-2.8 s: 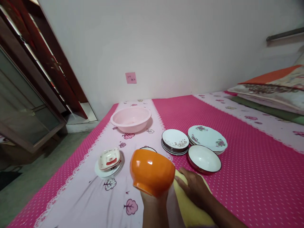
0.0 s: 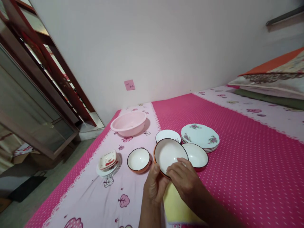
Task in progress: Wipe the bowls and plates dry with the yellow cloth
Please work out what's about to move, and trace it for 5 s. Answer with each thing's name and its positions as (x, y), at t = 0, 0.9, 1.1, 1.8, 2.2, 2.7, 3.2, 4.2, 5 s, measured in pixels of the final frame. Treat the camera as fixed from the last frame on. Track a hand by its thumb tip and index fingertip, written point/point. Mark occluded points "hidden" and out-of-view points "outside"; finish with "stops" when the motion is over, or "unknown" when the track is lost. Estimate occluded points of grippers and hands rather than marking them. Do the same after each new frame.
yellow cloth: (180, 206) hidden hidden (197, 154) (178, 167) (191, 178) (177, 175) (180, 177) (180, 175)
orange bowl with white inside: (171, 157) (143, 154) (145, 154) (152, 156) (169, 161) (176, 164) (173, 162) stops
left hand: (157, 162)/(162, 154) (128, 159)/(135, 148) (130, 159)/(137, 148) (142, 159)/(142, 148) (171, 171)/(164, 147) (181, 185)/(169, 149) (165, 164)/(167, 153) (158, 162)/(167, 158) (161, 161)/(170, 158)

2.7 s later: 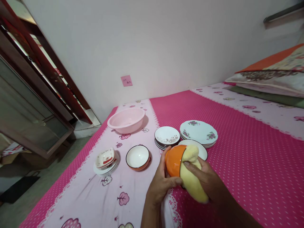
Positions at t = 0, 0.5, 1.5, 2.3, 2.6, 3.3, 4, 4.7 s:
yellow cloth: (192, 174) (178, 172) (181, 173) (181, 171) (191, 172) (189, 172) (182, 166) (190, 149)
orange bowl with white inside: (178, 161) (175, 159) (172, 160) (172, 159) (176, 159) (174, 160) (174, 157) (159, 153)
left hand: (183, 182)/(170, 145) (166, 161)/(167, 150) (159, 159)/(168, 155) (161, 158)/(170, 154) (173, 167)/(170, 150) (171, 166)/(171, 152) (184, 172)/(170, 150) (147, 156)/(151, 147)
right hand: (183, 160)/(180, 156) (182, 182)/(169, 169) (174, 179)/(169, 166) (173, 174)/(171, 161) (174, 172)/(176, 161) (174, 174)/(174, 162) (178, 173)/(173, 161) (197, 159)/(188, 151)

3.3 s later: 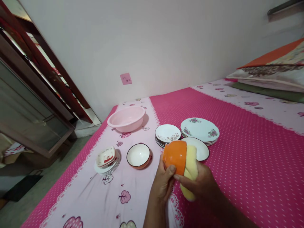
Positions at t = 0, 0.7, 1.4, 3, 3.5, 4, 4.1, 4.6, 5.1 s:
yellow cloth: (190, 170) (184, 164) (192, 147) (250, 176) (236, 169) (225, 165) (226, 161) (231, 145) (207, 153)
orange bowl with white inside: (175, 158) (176, 155) (159, 151) (217, 142) (206, 144) (198, 145) (198, 146) (194, 147) (192, 146)
left hand: (173, 164)/(172, 150) (185, 170)/(171, 148) (148, 154)/(151, 145) (168, 156)/(174, 156) (163, 154)/(167, 157) stops
right hand: (175, 172)/(175, 160) (180, 170)/(174, 159) (198, 157)/(190, 149) (223, 145)/(219, 144) unknown

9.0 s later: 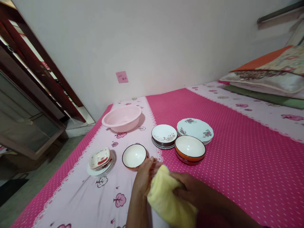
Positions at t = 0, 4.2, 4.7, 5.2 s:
yellow cloth: (170, 199) hidden hidden outside
orange bowl with white inside: (134, 157) (134, 157) (134, 165) (148, 218)
left hand: (154, 155)/(157, 160) (127, 174)/(129, 173) (135, 173)/(133, 164) outside/(140, 209)

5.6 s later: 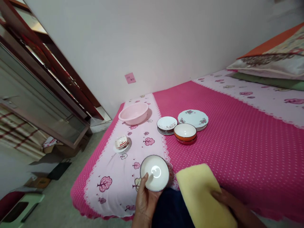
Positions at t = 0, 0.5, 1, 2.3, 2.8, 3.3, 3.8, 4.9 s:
yellow cloth: (203, 196) (185, 174) (181, 181) (187, 211) (201, 206) (187, 216) (206, 201) (204, 199)
orange bowl with white inside: (155, 173) (173, 180) (179, 180) (182, 195) (186, 198) (180, 198) (187, 196) (188, 198)
left hand: (149, 173)/(148, 167) (164, 178)/(164, 168) (180, 186)/(171, 175) (177, 199)/(181, 179) (177, 209)/(182, 179) (167, 190)/(177, 185) outside/(175, 169) (185, 221)/(176, 170)
right hand: (209, 189)/(200, 186) (193, 184)/(182, 166) (184, 190)/(174, 178) (184, 209)/(173, 210) (194, 203)/(185, 190) (182, 217)/(169, 209) (193, 200)/(181, 182) (193, 205)/(181, 188)

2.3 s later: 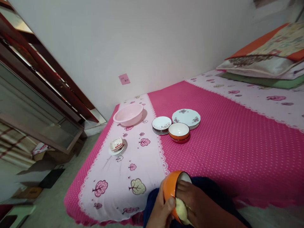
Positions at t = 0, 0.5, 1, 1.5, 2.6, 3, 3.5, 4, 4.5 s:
yellow cloth: (181, 209) (195, 203) (181, 213) (198, 197) (197, 195) (175, 190) (184, 181) (169, 174) (176, 177)
orange bowl with white inside: (176, 193) (179, 196) (174, 197) (180, 194) (181, 195) (175, 185) (171, 177) (171, 173) (167, 172)
left hand: (171, 198)/(175, 178) (170, 208)/(176, 178) (162, 190)/(171, 184) (181, 227)/(169, 168) (178, 219)/(170, 169) (158, 174)/(176, 172) (171, 187)/(160, 159) (157, 163)/(173, 163) (158, 176)/(163, 163)
right hand: (179, 207)/(168, 209) (188, 200)/(179, 188) (176, 215)/(164, 208) (186, 197)/(175, 181) (186, 202)/(175, 186) (176, 194)/(165, 190) (170, 173)/(164, 170) (170, 177)/(168, 179) (170, 176)/(166, 171)

